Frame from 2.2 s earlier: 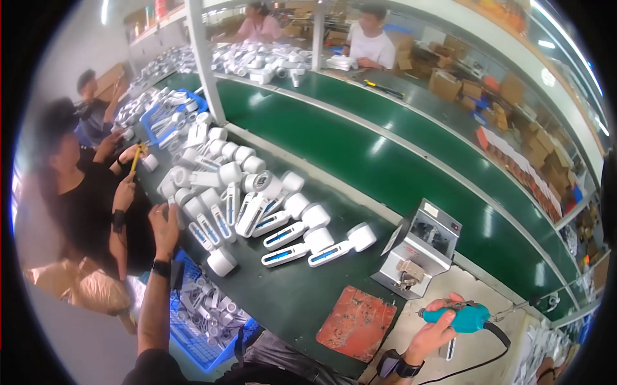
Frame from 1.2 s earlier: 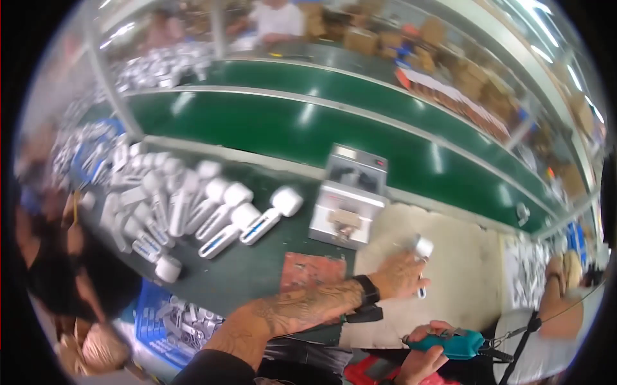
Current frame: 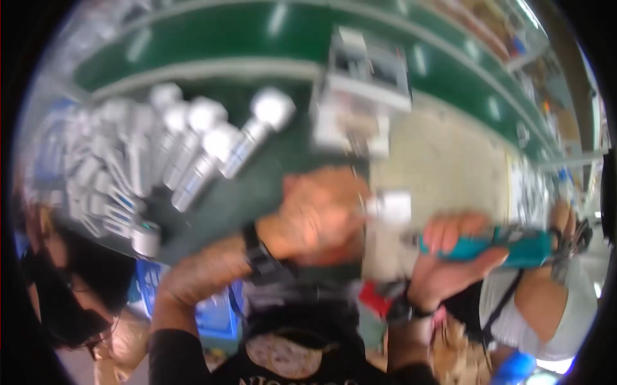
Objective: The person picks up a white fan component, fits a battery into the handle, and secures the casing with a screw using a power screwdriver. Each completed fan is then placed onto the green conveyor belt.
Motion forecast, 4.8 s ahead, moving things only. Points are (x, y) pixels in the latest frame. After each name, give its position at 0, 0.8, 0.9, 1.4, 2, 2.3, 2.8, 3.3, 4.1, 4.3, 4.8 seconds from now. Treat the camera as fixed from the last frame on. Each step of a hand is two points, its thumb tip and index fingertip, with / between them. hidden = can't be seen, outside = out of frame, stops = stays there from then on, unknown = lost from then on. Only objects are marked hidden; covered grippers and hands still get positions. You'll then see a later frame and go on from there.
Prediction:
teal power screwdriver: (487, 246) (453, 209) (452, 207) (453, 208) (469, 156) (428, 101) (453, 166) (461, 178) (458, 180) (460, 183) (450, 169)
white handheld fan: (373, 206) (372, 205) (371, 204) (372, 208) (365, 206) (359, 192) (357, 200) (361, 198) (358, 202) (366, 200) (360, 196)
left hand: (365, 217)/(369, 200) (362, 219)/(367, 198) (362, 218)/(366, 197) (361, 220)/(356, 205) (360, 212)/(361, 194) (354, 209)/(357, 184) (357, 207)/(356, 186) (360, 208)/(355, 188) (357, 210)/(357, 187) (358, 210)/(358, 186) (353, 209)/(358, 184)
right hand: (507, 252)/(464, 224) (478, 226)/(425, 165) (473, 224)/(423, 164) (465, 223)/(416, 161) (483, 161)/(429, 125) (400, 93)/(382, 96) (451, 169)/(419, 141) (460, 186)/(427, 150) (459, 190)/(423, 152) (456, 182)/(424, 152) (451, 177)/(412, 137)

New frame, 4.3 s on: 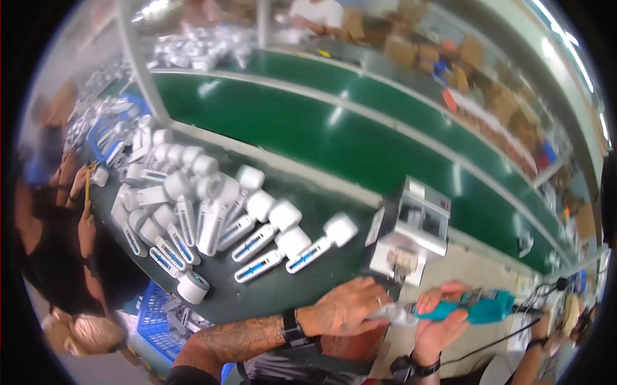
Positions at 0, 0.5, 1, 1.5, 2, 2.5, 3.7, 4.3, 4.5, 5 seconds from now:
teal power screwdriver: (465, 308) (459, 299) (453, 295) (453, 290) (454, 254) (452, 313) (458, 309) (460, 362) (452, 363) (460, 379)
white handheld fan: (389, 313) (384, 309) (381, 305) (385, 309) (385, 311) (384, 307) (384, 306) (166, 185) (121, 153) hidden
left hand: (380, 319)/(385, 300) (376, 317)/(385, 299) (376, 314)/(383, 297) (378, 316)/(384, 300) (374, 316)/(384, 301) (372, 313)/(384, 297) (376, 312)/(386, 297) (166, 205)/(158, 184) (130, 157)/(123, 147) (447, 314)/(447, 298)
right hand: (461, 308)/(443, 283) (458, 307)/(436, 271) (441, 295)/(426, 282) (444, 288)/(429, 274) (437, 246)/(422, 243) (452, 317)/(431, 288) (450, 305)/(424, 289) (480, 371)/(456, 345) (462, 374)/(442, 343) outside/(440, 362)

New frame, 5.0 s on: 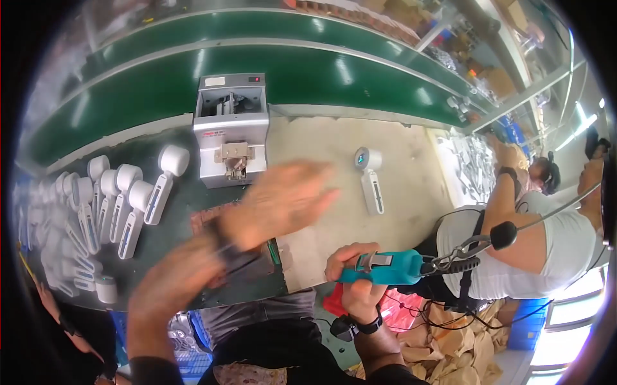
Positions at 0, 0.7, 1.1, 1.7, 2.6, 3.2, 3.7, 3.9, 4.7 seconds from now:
teal power screwdriver: (380, 268) (377, 256) (290, 134) (271, 155) (273, 154) (276, 159) (277, 191) (301, 197) (349, 149)
white handheld fan: (370, 180) (299, 206) (247, 224) (248, 219) (245, 219) (246, 217) (242, 216) (239, 219) (244, 223)
left hand: (327, 192)/(320, 174) (294, 218)/(289, 200) (246, 233)/(243, 210) (249, 232)/(244, 205) (248, 231)/(242, 208) (240, 227)/(240, 205) (238, 227)/(241, 204) (241, 229)/(243, 206) (239, 236)/(235, 215)
right hand: (360, 293)/(344, 252) (366, 273)/(342, 239) (266, 135)/(253, 132) (238, 161)/(244, 147) (245, 154)/(246, 154) (247, 160)/(247, 153) (257, 203)/(256, 187) (269, 202)/(268, 200) (336, 136)/(341, 127)

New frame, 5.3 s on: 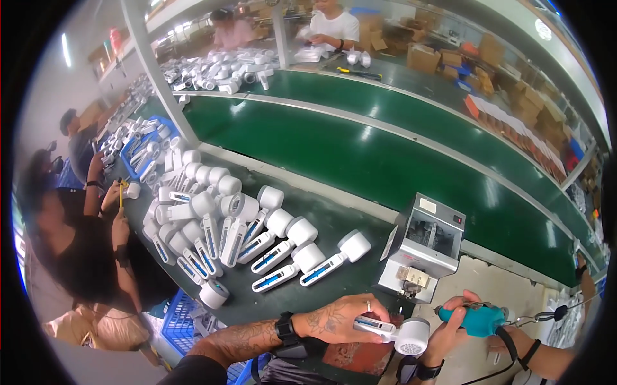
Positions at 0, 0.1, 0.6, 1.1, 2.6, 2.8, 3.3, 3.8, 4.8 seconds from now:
left hand: (378, 340)/(387, 321) (377, 340)/(386, 321) (376, 340)/(386, 322) (377, 340)/(385, 322) (377, 340)/(385, 323) (376, 339)/(385, 322) (377, 340)/(385, 323) (376, 342)/(384, 325) (376, 349)/(387, 334)

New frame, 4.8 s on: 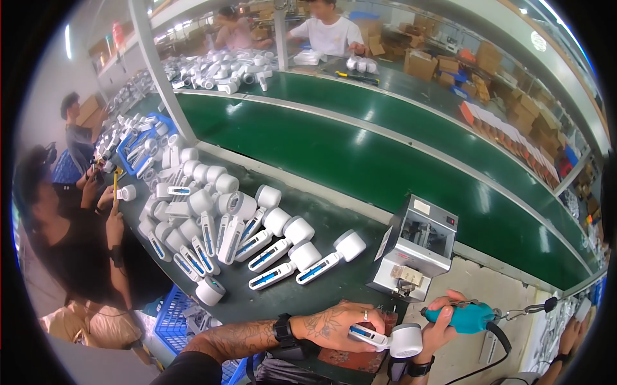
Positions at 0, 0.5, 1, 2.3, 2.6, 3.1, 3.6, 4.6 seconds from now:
white handheld fan: (385, 340) (387, 332) (386, 335) (214, 168) (166, 164) hidden hidden hidden
left hand: (371, 346)/(382, 332) (375, 339)/(382, 323) (374, 343)/(381, 327) (211, 180)/(207, 171) (169, 165)/(167, 162) (373, 287)/(378, 274) (370, 294)/(373, 286) (374, 308)/(376, 302)
right hand: (446, 306)/(453, 292) (447, 312)/(456, 296) (447, 313)/(455, 296) (452, 305)/(455, 290) (441, 305)/(449, 290) (449, 313)/(451, 295) (442, 314)/(447, 296) (436, 316)/(447, 296)

